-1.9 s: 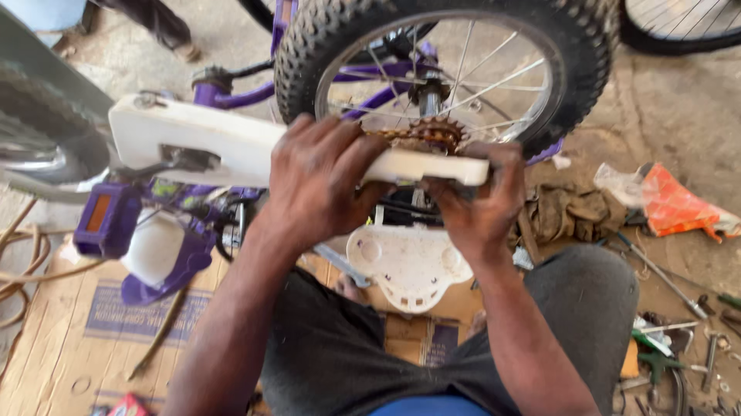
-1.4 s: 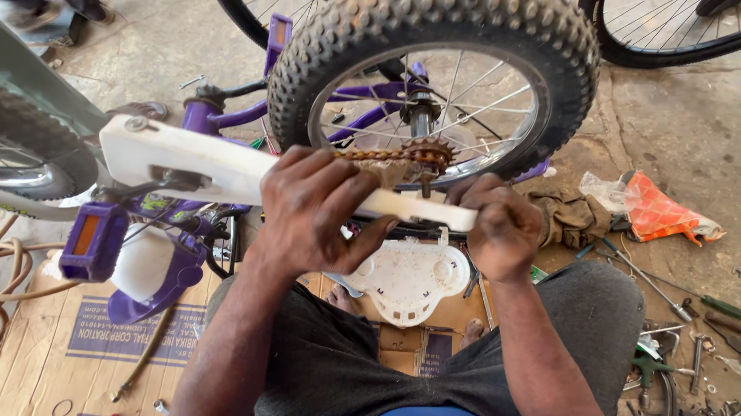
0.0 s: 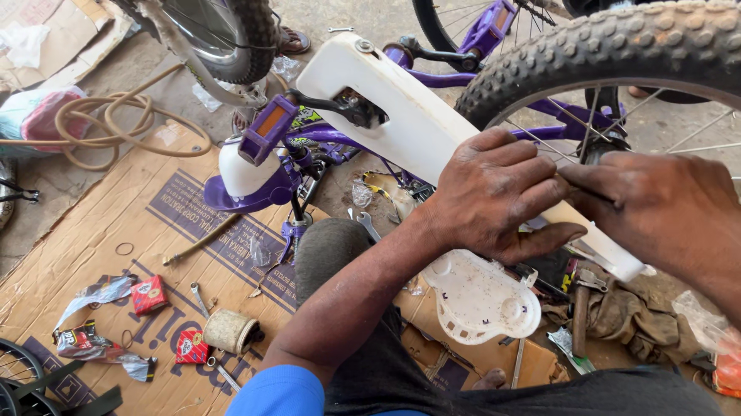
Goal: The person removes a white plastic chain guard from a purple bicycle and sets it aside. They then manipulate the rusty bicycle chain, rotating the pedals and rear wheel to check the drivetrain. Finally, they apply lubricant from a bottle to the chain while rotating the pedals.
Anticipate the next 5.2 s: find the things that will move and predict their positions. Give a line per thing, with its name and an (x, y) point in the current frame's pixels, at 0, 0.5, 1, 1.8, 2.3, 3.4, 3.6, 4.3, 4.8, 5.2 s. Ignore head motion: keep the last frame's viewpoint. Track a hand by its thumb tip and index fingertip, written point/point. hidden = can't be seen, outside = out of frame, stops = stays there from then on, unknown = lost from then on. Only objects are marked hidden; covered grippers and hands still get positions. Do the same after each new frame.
white plastic chain guard: (433, 144) (436, 137) (468, 142) (472, 143) (456, 156) (477, 155) (478, 152) (473, 169) (477, 168) (480, 168)
left hand: (584, 234)/(551, 197) (551, 214)/(558, 190) (571, 222)/(584, 198) (491, 122)/(489, 107) (330, 33)/(324, 19) (337, 126)/(364, 125) (341, 128)/(357, 123) (321, 77)/(321, 74) unknown
right hand: (571, 202)/(572, 177) (567, 190)/(557, 164) (558, 172)/(545, 141) (544, 184)/(536, 154) (531, 178)/(524, 138) (561, 195)/(542, 159) (568, 194)/(548, 160) (665, 161)/(644, 158) outside outside

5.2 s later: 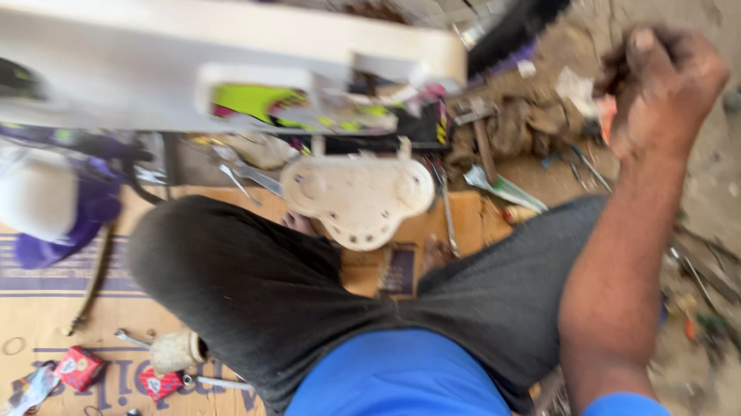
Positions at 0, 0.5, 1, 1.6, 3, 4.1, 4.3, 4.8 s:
white plastic chain guard: (250, 91) (252, 89) (194, 81) (278, 70) (176, 115) (260, 81) (226, 87) (211, 122)
purple pedal on chainring crank: outside outside outside outside hidden (40, 198) (17, 190) (32, 187)
right hand: (639, 45)/(632, 51) (621, 60)/(619, 55) (377, 87)/(368, 23) (73, 59)/outside (166, 128)/(111, 34) (406, 97)/(426, 54) (393, 126)/(422, 92) (369, 149)/(365, 109)

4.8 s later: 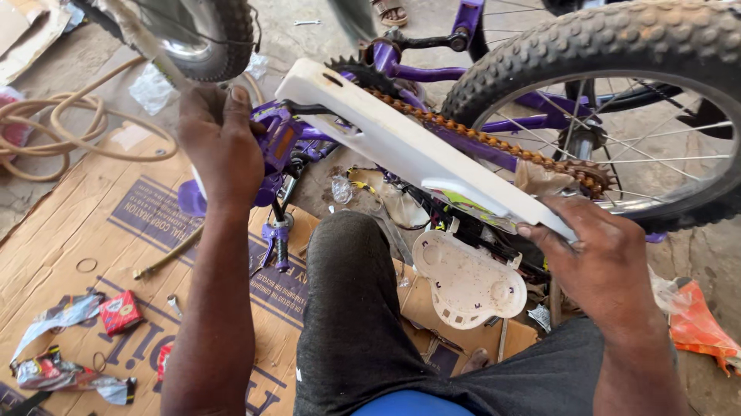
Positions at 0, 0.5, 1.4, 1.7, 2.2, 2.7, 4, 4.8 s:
white plastic chain guard: (417, 156) (430, 150) (358, 163) (323, 201) (164, 218) (196, 224) stops
rusty bicycle chain: (475, 135) (475, 135) (475, 135) (475, 135) (475, 135) (475, 135) (438, 129) (433, 103)
purple pedal on chainring crank: (276, 136) (273, 134) (261, 148) (254, 121) stops
left hand: (237, 85)/(234, 102) (215, 98)/(225, 104) (186, 99)/(226, 109) (145, 173)/(184, 144) (99, 283)/(110, 266) (178, 295)/(205, 281) (353, 184)/(350, 168) (537, 147)/(550, 128)
right hand: (525, 228)/(539, 200) (542, 233)/(561, 219) (499, 224)/(513, 204) (482, 245)/(497, 224) (452, 211)/(459, 204) (457, 235)/(463, 233) (586, 178)/(604, 158) (578, 159)/(597, 146)

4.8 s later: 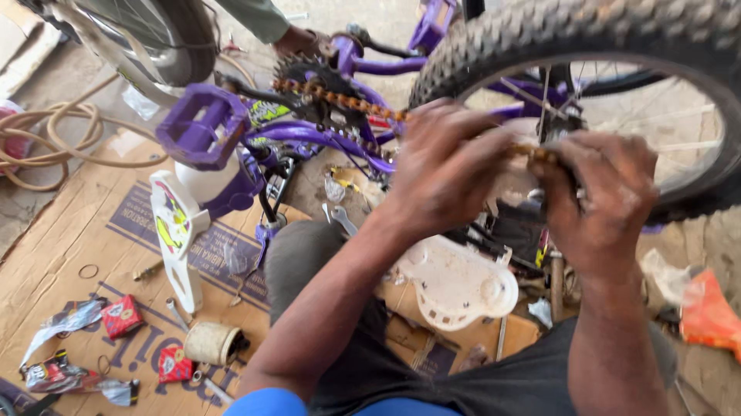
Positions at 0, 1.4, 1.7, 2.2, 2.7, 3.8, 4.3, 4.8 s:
rusty bicycle chain: (394, 114) (416, 125) (418, 122) (430, 125) (435, 130) (431, 122) (428, 126) (428, 129)
left hand: (490, 155)/(496, 137) (301, 114)/(307, 107) (330, 135)/(327, 122) (319, 129)/(327, 123) (305, 117)/(314, 112) (314, 123)/(319, 116) (305, 124)/(313, 117) (310, 138)/(311, 127)
right hand: (537, 162)/(553, 150) (537, 161)/(542, 152) (538, 164)/(532, 149) (354, 162)/(358, 139) (350, 153)/(350, 140) (354, 148)/(357, 140) (352, 149)/(355, 141) (352, 157)/(353, 150)

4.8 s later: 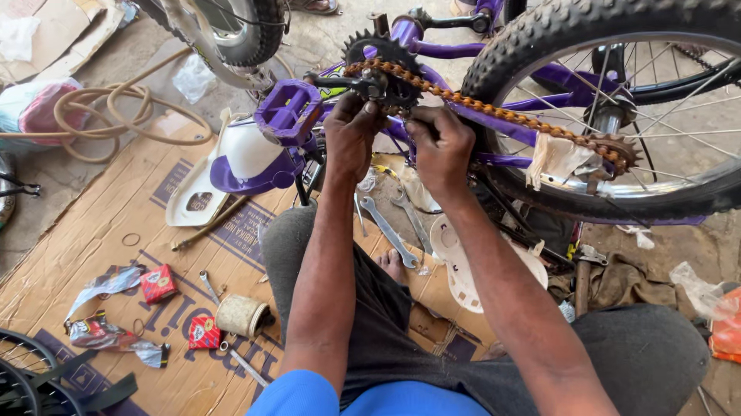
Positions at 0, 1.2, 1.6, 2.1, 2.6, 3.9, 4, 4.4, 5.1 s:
rusty bicycle chain: (480, 107) (477, 112) (486, 113) (490, 94) (500, 125) (495, 63) (493, 35) (499, 75) (444, 141)
purple pedal on chainring crank: (288, 111) (288, 111) (288, 111) (288, 111) (303, 83) (422, 142) (422, 144) stops
left hand: (369, 103)/(371, 93) (367, 99)/(371, 94) (361, 89)/(372, 84) (353, 95)/(365, 94) (367, 98)/(368, 93) (453, 158)/(451, 129) (470, 174)/(469, 153) (455, 132)/(461, 62) (354, 163)/(359, 142)
right hand: (408, 123)/(412, 116) (414, 121)/(414, 113) (420, 123)/(421, 117) (417, 123)/(417, 109) (426, 150)/(426, 145) (533, 65)/(548, 30) (558, 21)/(569, 5) (557, 85)/(559, 68) (460, 160)/(459, 134)

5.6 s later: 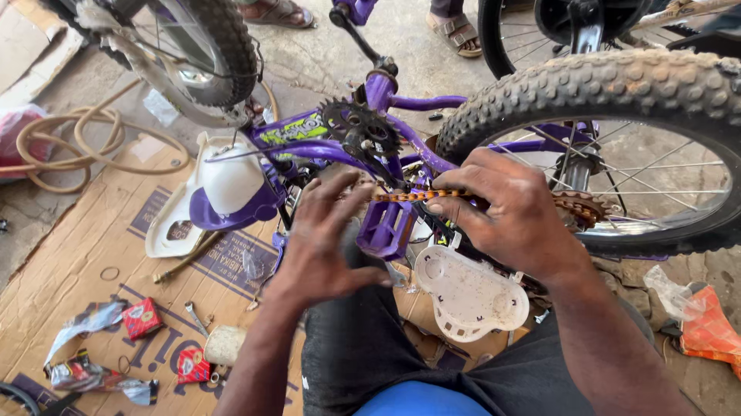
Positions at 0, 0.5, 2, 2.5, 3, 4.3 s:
rusty bicycle chain: (417, 195) (459, 178) (484, 191) (444, 172) (464, 211) (400, 194)
purple pedal on chainring crank: (387, 226) (387, 226) (387, 226) (387, 226) (394, 221) (385, 176)
left hand: (383, 270)/(364, 185) (367, 239)/(350, 165) (370, 195)/(376, 150) (326, 181)/(335, 184) (398, 262)/(361, 211) (414, 214)/(346, 194)
right hand: (431, 206)/(437, 187) (529, 168)/(545, 155) (563, 195)/(568, 181) (504, 195)/(519, 168) (527, 218)/(546, 188) (413, 230)/(425, 193)

